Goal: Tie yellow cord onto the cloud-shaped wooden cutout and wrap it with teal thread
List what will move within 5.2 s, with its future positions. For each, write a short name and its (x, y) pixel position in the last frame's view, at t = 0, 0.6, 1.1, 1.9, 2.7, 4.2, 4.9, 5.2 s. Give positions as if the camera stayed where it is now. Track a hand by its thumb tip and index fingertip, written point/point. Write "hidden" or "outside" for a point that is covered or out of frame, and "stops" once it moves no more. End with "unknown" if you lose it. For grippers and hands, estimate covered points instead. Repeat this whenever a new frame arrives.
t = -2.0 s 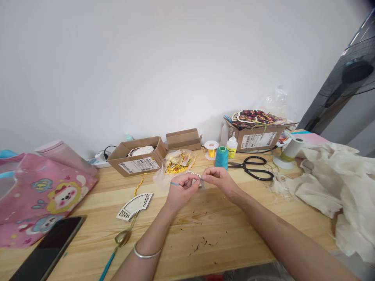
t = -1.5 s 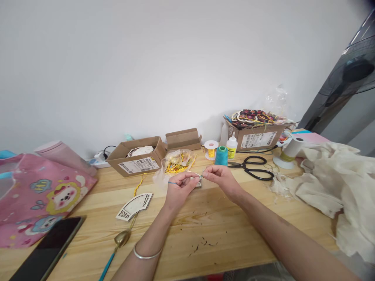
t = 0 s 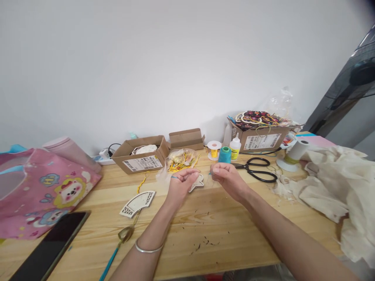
teal thread loop: (176, 177) (178, 178) (172, 173) (183, 179) (191, 183) (183, 178) (178, 177) (174, 174)
left hand: (199, 173)/(199, 173) (201, 175)/(200, 179) (191, 168)/(188, 172) (207, 182)/(207, 180) (212, 193)/(211, 195) (202, 179)/(198, 185) (196, 176)/(192, 183) (187, 172)/(183, 177)
right hand: (213, 170)/(217, 176) (203, 178)/(206, 179) (241, 155)/(243, 166) (247, 168)/(246, 177) (226, 164)/(236, 175) (221, 162)/(221, 167) (210, 174)/(214, 177) (219, 168)/(222, 173)

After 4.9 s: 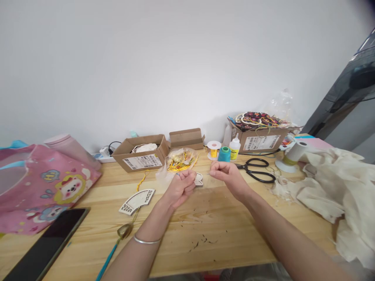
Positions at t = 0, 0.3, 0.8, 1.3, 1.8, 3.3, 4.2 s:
teal thread loop: (178, 175) (174, 173) (166, 171) (164, 172) (168, 170) (189, 183) (194, 186)
left hand: (196, 175)/(192, 181) (186, 171)/(183, 176) (178, 163)/(177, 167) (185, 164)/(182, 161) (181, 162)/(193, 166) (185, 163)/(208, 159) (187, 170)/(205, 152)
right hand: (209, 173)/(213, 176) (219, 167)/(221, 173) (224, 167)/(225, 173) (222, 168)/(218, 160) (219, 167)/(212, 160) (194, 185)/(193, 186) (198, 191)/(198, 197)

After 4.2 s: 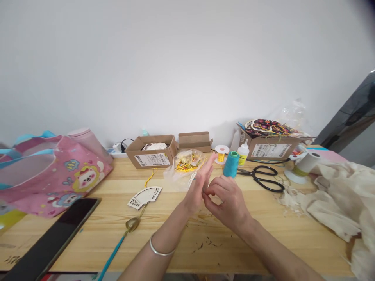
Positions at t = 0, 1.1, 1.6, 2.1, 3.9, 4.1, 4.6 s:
teal thread loop: (203, 186) (192, 178) (186, 180) (200, 193) (188, 184) (187, 183) (196, 195)
left hand: (199, 169)/(216, 154) (191, 158)/(198, 143) (187, 160)/(193, 149) (200, 168)/(215, 186) (191, 180)/(192, 163) (191, 178)/(192, 161) (202, 177)/(213, 176)
right hand: (207, 192)/(206, 197) (204, 204)/(195, 191) (212, 202)/(209, 206) (204, 185)/(203, 193) (203, 201)/(201, 205) (206, 201)/(209, 206) (203, 188)/(203, 191)

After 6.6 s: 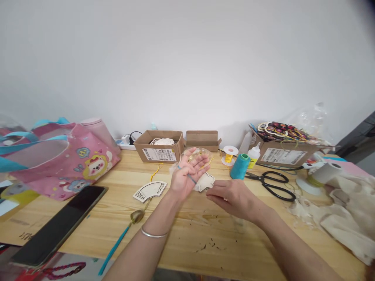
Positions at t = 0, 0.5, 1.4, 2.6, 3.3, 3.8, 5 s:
teal thread loop: (189, 176) (206, 192) (208, 194) (201, 197) (197, 183) (198, 184) (201, 195)
left hand: (197, 173)/(196, 147) (213, 173)/(223, 169) (226, 202)/(231, 181) (196, 171)/(225, 166) (189, 158)/(203, 149) (187, 161)/(208, 152) (185, 163)/(221, 159)
right hand: (211, 194)/(209, 197) (214, 190)/(212, 191) (223, 195)/(226, 202) unknown

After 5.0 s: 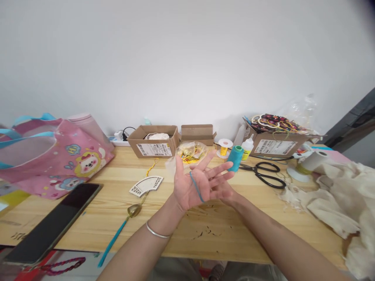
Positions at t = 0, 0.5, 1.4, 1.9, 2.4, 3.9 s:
teal thread loop: (196, 187) (199, 188) (181, 169) (185, 171) (180, 169) (195, 174)
left hand: (179, 156)/(215, 151) (190, 159)/(230, 168) (169, 147)/(183, 136) (175, 150)/(184, 140) (170, 149)/(181, 142) (210, 180)/(216, 167)

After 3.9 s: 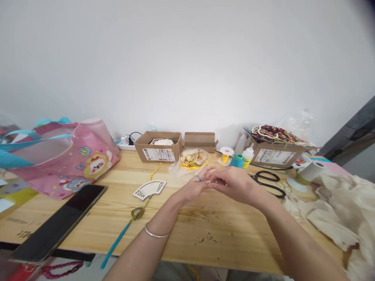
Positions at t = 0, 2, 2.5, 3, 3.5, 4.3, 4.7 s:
teal thread loop: (199, 179) (215, 165) (187, 163) (201, 184) (202, 188) (191, 182) (191, 176)
left hand: (213, 185)/(218, 173) (222, 158)/(226, 133) (192, 158)/(196, 139) (212, 182)/(218, 166) (211, 197)/(220, 182) (198, 188)/(208, 176) (199, 190)/(210, 178)
right hand: (209, 184)/(212, 187) (214, 166)/(202, 176) (205, 180)/(202, 184) (207, 178)/(204, 180) (206, 181)/(204, 182) (239, 159)/(235, 154) (212, 183)/(209, 183)

